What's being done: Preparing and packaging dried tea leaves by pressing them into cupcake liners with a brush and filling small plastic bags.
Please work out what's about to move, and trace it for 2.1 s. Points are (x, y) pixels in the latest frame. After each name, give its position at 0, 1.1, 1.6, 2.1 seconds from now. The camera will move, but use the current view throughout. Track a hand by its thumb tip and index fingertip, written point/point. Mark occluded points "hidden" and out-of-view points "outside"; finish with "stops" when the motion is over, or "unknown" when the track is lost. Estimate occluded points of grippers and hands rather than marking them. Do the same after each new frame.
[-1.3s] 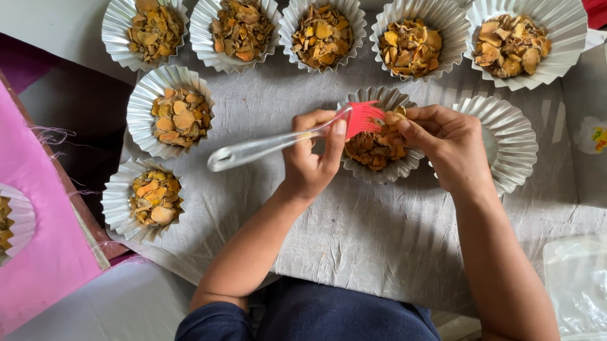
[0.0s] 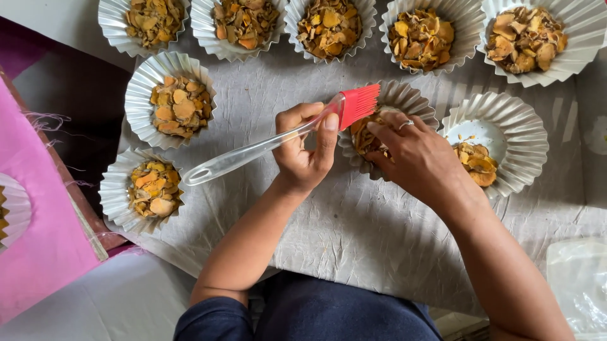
red silicone brush with clear handle: (287, 135) (301, 133) (332, 143) (367, 129)
dried orange-brown slice: (382, 116) (413, 102) hidden hidden
left hand: (332, 118)/(316, 105) (353, 129)/(346, 120) (353, 119)/(357, 104) (350, 124)/(382, 98)
right hand: (368, 153)/(368, 128) (415, 114)/(407, 106) (453, 153)/(469, 142) (399, 171)/(405, 161)

